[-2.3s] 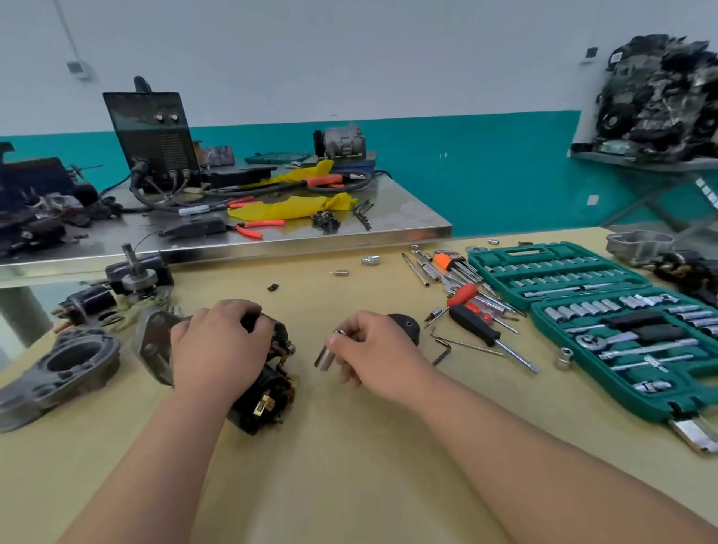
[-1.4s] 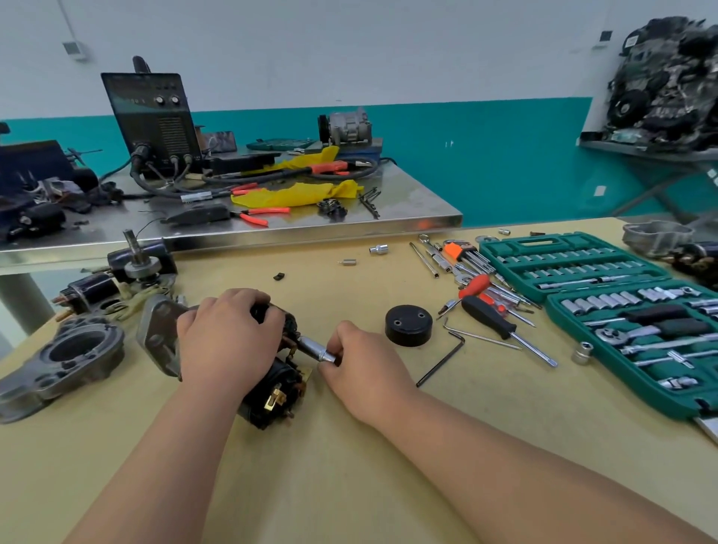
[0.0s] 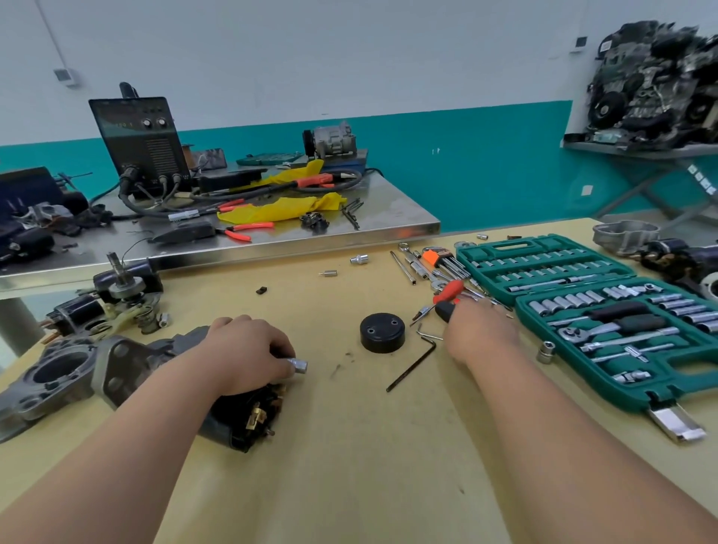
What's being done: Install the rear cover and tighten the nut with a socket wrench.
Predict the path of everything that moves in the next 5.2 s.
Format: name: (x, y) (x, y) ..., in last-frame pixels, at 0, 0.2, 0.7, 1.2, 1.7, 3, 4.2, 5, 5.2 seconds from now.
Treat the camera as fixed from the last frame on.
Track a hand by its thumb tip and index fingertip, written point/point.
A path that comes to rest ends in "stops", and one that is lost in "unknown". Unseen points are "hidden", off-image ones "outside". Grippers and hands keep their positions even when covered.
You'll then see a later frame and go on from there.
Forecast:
black and grey starter motor: (196, 393) (196, 388) (192, 386) (193, 387) (194, 388) (188, 392) (180, 402) (177, 408) (173, 408)
chrome deep socket: (295, 366) (294, 361) (284, 349) (284, 349) (286, 351) (286, 353) (286, 367) hidden hidden
black-handled socket driver: (606, 313) (606, 313) hidden hidden hidden (568, 317) (345, 369) (340, 370) (337, 374)
ratchet wrench with green and black handle: (611, 328) (611, 328) (611, 328) (611, 328) (611, 328) (593, 330) (348, 383) (338, 359) (337, 365)
left hand: (299, 351)/(298, 353) (295, 347)/(292, 349) (280, 335)/(275, 337) (274, 337)/(274, 337) (274, 338)/(276, 338) (276, 339)/(275, 339) (270, 344)/(274, 346) (288, 363)/(288, 363) (293, 354)/(298, 364)
right hand: (456, 330)/(466, 311) (445, 319)/(458, 303) (616, 317)/(591, 298) (625, 327)/(600, 308) (622, 318)/(592, 308) (597, 306)/(573, 300) (355, 367)/(348, 359) (339, 359)/(347, 368) (333, 367)/(341, 375)

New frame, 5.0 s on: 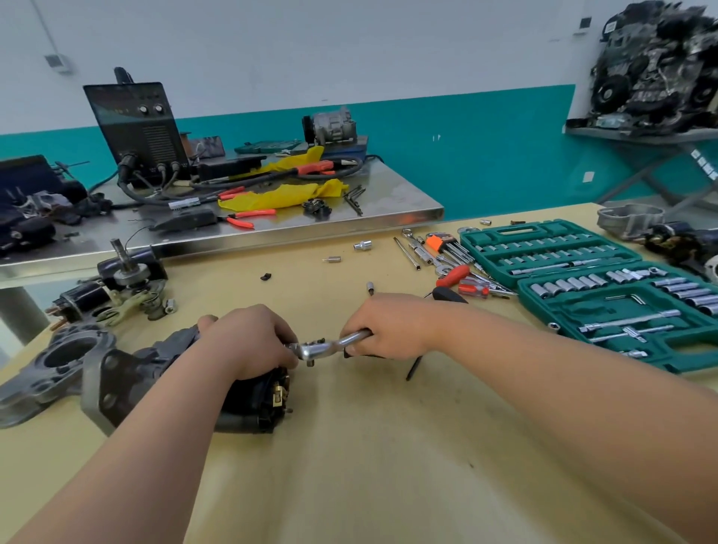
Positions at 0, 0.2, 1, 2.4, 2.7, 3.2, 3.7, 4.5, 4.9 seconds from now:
black and grey starter motor: (188, 390) (185, 391) (180, 399) (166, 404) (164, 404) (155, 412) (151, 415) (142, 418) (138, 421)
black-handled socket driver: (348, 352) (345, 356) (363, 355) (354, 359) (349, 351) (347, 363) (346, 361) (341, 372) (339, 381)
ratchet wrench with green and black handle: (348, 340) (346, 345) (427, 280) (415, 302) (419, 314) (404, 314) (397, 306) (414, 329) (408, 314)
left hand: (296, 347)/(296, 346) (301, 338)/(306, 348) (311, 344)/(300, 349) (297, 349)/(288, 355) (293, 353)/(285, 352) (296, 365)/(285, 367) (292, 366)/(281, 368) (285, 374)/(271, 372) (284, 382)/(273, 379)
right hand: (346, 342)/(354, 351) (341, 349)/(349, 358) (411, 288)/(404, 308) (400, 307)/(396, 331) (392, 331)/(374, 328) (384, 335)/(386, 349) (382, 334)/(384, 353) (379, 376)/(371, 357) (375, 351)/(382, 371)

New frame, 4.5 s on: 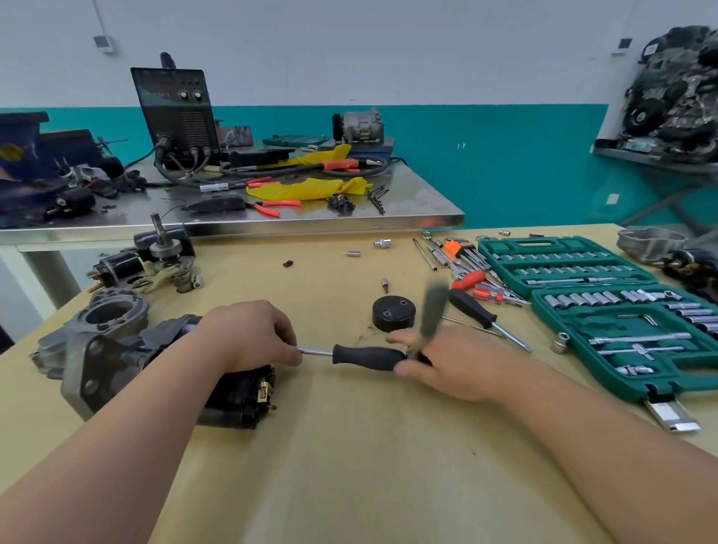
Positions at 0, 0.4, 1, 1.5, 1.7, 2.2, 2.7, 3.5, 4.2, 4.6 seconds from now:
black and grey starter motor: (174, 376) (171, 378) (166, 385) (183, 379) (180, 383) (181, 388) (179, 387) (163, 407) stops
chrome deep socket: hidden hidden hidden (273, 323) (279, 329) (277, 333) (276, 332) (268, 338) stops
black-handled socket driver: (356, 357) (353, 364) (341, 346) (368, 329) (369, 336) (366, 340) (366, 338) (358, 337) stops
ratchet wrench with green and black handle: (429, 323) (424, 309) (415, 332) (447, 269) (438, 277) (444, 279) (462, 382) (474, 344) (465, 403) (468, 382)
left hand: (303, 352)/(290, 349) (302, 359)/(292, 356) (290, 348)/(244, 347) (307, 322)/(263, 317) (305, 334)/(277, 324) (297, 337)/(266, 333) (297, 337)/(268, 332) (283, 336)/(253, 334) (280, 332)/(251, 331) (284, 335)/(254, 329)
right hand: (392, 363)/(384, 346) (390, 340)/(393, 361) (381, 342)/(371, 317) (422, 282)/(396, 307) (413, 299)/(393, 325) (411, 309)/(405, 331) (417, 351)/(407, 331) (409, 319)/(387, 328) (402, 337)/(393, 322) (408, 319)/(392, 315)

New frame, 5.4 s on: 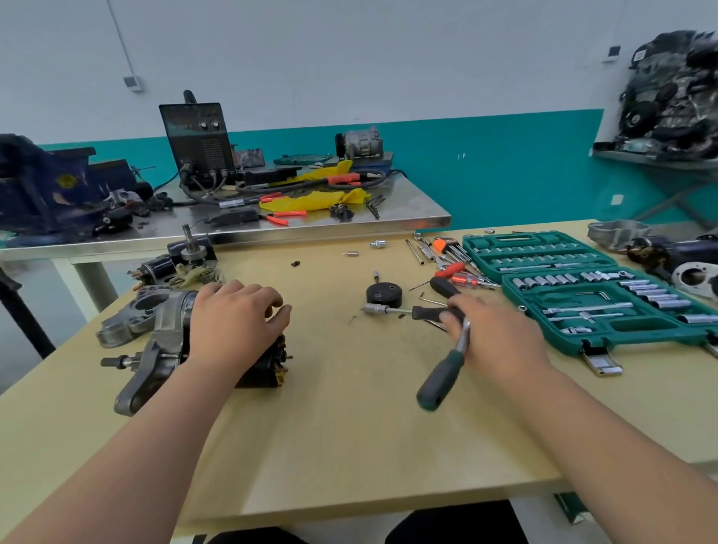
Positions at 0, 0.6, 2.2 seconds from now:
black and grey starter motor: (202, 351) (227, 347) (219, 342)
chrome deep socket: (374, 310) (347, 310) hidden
black-handled socket driver: (422, 314) (410, 325) (475, 287)
ratchet wrench with green and black handle: (455, 357) (484, 288) (498, 311)
left hand: (285, 302)/(272, 307) (314, 301)/(309, 307) (482, 316)/(483, 314)
right hand: (441, 308)/(446, 301) (435, 305)/(434, 333) (514, 328)/(516, 328)

